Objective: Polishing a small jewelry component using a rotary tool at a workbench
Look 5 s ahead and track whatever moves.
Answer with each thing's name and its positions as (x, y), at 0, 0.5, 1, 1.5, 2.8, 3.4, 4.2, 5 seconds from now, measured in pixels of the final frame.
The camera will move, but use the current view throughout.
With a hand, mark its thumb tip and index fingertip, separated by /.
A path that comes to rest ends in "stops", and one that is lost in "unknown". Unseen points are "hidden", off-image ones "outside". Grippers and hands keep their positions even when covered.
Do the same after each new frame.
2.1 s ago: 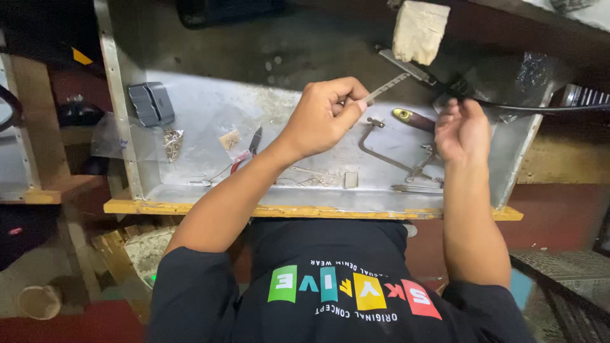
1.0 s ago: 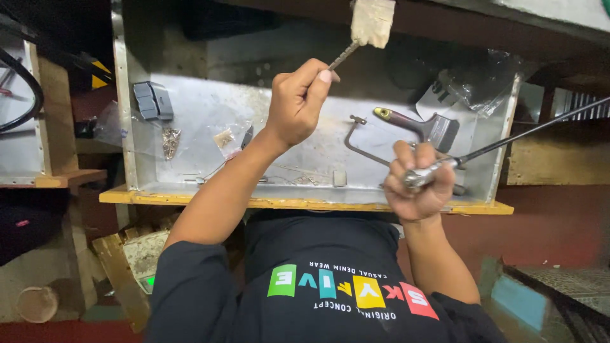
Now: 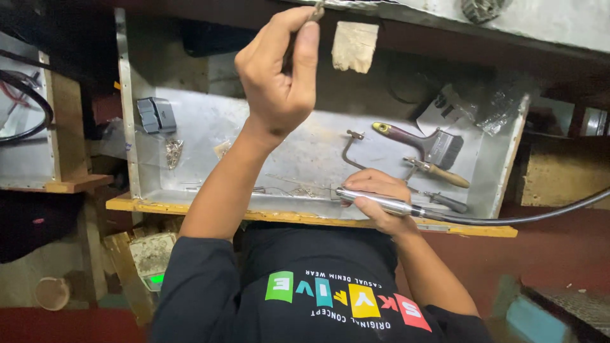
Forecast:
thin metal link strip: (315, 13) (335, 48) (328, 48) (328, 47) (331, 52) stops
silver rotary tool handpiece: (381, 202) (415, 130) (381, 102) (377, 100) stops
left hand: (308, 28)/(317, 17) (317, 63)/(324, 67) (306, 68)/(320, 54) (301, 68)/(318, 53) (304, 75)/(319, 56) stops
right hand: (355, 200)/(346, 188) (368, 115)/(388, 101) (349, 85)/(376, 68) (350, 84)/(380, 72) (348, 84)/(378, 70) stops

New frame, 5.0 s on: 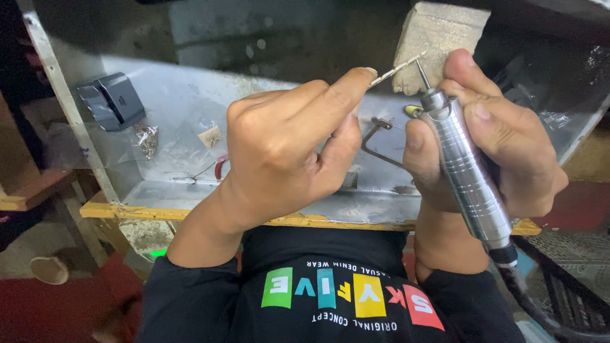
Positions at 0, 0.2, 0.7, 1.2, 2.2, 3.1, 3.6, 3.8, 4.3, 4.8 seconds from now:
thin metal link strip: (391, 72) (393, 71) (391, 72) (406, 63) (407, 62) (406, 62) (406, 62) (407, 61) (408, 59) (413, 58)
left hand: (338, 104)/(370, 78) (339, 102)/(371, 75) (337, 102)/(371, 75) (354, 92)/(384, 82) (352, 94)/(386, 82) (355, 96)/(384, 76) (353, 95)/(382, 76) (355, 95)/(386, 73) (354, 89)/(385, 76) (359, 93)/(390, 71)
right hand: (413, 129)/(475, 123) (414, 126)/(481, 121) (416, 128)/(479, 119) (421, 127)/(482, 122) (418, 128)/(479, 123) (419, 125)/(483, 120) (417, 126)/(479, 121) (415, 123)/(479, 119) (423, 123)/(488, 122) (421, 121)/(485, 119)

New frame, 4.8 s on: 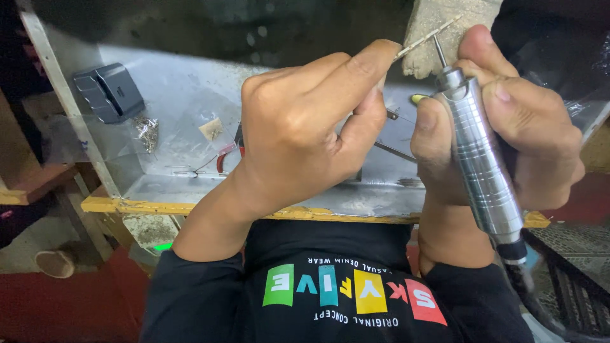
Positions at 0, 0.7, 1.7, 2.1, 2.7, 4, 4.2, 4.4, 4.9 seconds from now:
left hand: (362, 80)/(395, 55) (373, 76)/(385, 83) (373, 67)/(390, 78) (368, 68)/(391, 76) (369, 75)/(392, 65) (384, 68)/(389, 64) (381, 64)/(387, 62) stops
right hand: (428, 108)/(497, 105) (421, 115)/(488, 105) (422, 111)/(487, 109) (422, 107)/(486, 107) (429, 113)/(507, 105) (438, 118)/(505, 107) (432, 118)/(497, 109) (431, 113)/(496, 107) (427, 111)/(497, 103)

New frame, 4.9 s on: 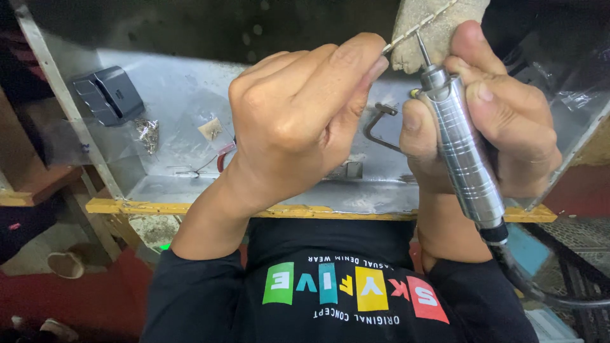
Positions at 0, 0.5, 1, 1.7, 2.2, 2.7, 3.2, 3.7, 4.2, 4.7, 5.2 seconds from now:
thin metal link strip: (412, 30) (412, 32) (409, 33) (402, 40) (408, 33) stops
left hand: (362, 57)/(374, 59) (367, 58)/(376, 63) (353, 57)/(377, 58) (362, 65)/(370, 66) (372, 56)/(373, 69) (371, 54)/(373, 74) (363, 61)/(373, 74) (373, 58)/(377, 67) (372, 56)/(377, 65) (349, 56)/(368, 71) (346, 60)/(365, 74)
right hand: (415, 107)/(483, 97) (414, 108)/(485, 100) (410, 109)/(477, 100) (423, 115)/(494, 102) (412, 113)/(480, 100) (410, 111)/(479, 102) (410, 118)/(468, 102) (413, 120)/(478, 99) (413, 116)/(482, 105) (415, 117)/(482, 108) (412, 120)/(480, 103)

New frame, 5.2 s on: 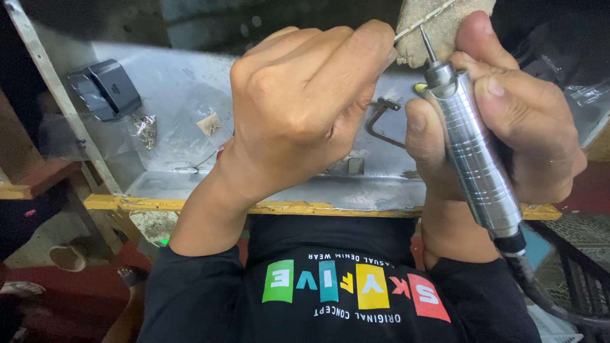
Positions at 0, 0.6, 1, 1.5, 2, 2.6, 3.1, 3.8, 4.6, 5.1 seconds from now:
thin metal link strip: (416, 25) (401, 31) (414, 25) (414, 26) (410, 27) (404, 33) (400, 36) (404, 34) (404, 34) (407, 30)
left hand: (347, 52)/(367, 68) (378, 50)/(380, 30) (381, 46)/(369, 49) (363, 45)/(372, 51) (374, 51)/(371, 50) (385, 59)/(373, 79) (383, 57)/(373, 77) (384, 59)/(376, 75) (378, 58)/(372, 74) (379, 56)/(379, 56)
right hand: (416, 117)/(489, 99) (422, 106)/(501, 97) (419, 108)/(488, 98) (419, 105)/(487, 100) (424, 112)/(504, 99) (413, 120)/(488, 104) (410, 115)/(485, 101) (406, 119)/(479, 100) (405, 113)/(477, 103) (417, 109)/(493, 101)

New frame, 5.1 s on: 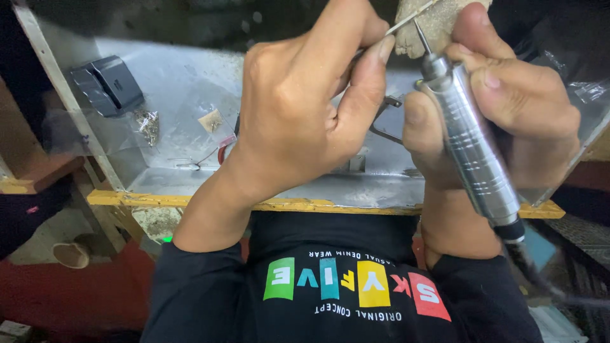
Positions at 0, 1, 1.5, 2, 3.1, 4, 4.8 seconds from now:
thin metal link strip: (404, 21) (403, 28) (402, 28) (408, 38) (397, 28) stops
silver rotary tool handpiece: (472, 141) (469, 144) (468, 143) (487, 157) (468, 144) stops
left hand: (376, 48)/(376, 48) (375, 56)/(362, 62) (373, 58)/(359, 59) (369, 57)/(356, 67) (371, 49)/(357, 59) (370, 45)/(360, 60) (370, 47)/(362, 58)
right hand: (415, 102)/(491, 92) (415, 103)/(496, 89) (413, 101)/(487, 93) (432, 117)/(505, 100) (405, 113)/(479, 95) (403, 112)/(480, 94) (403, 106)/(481, 90)

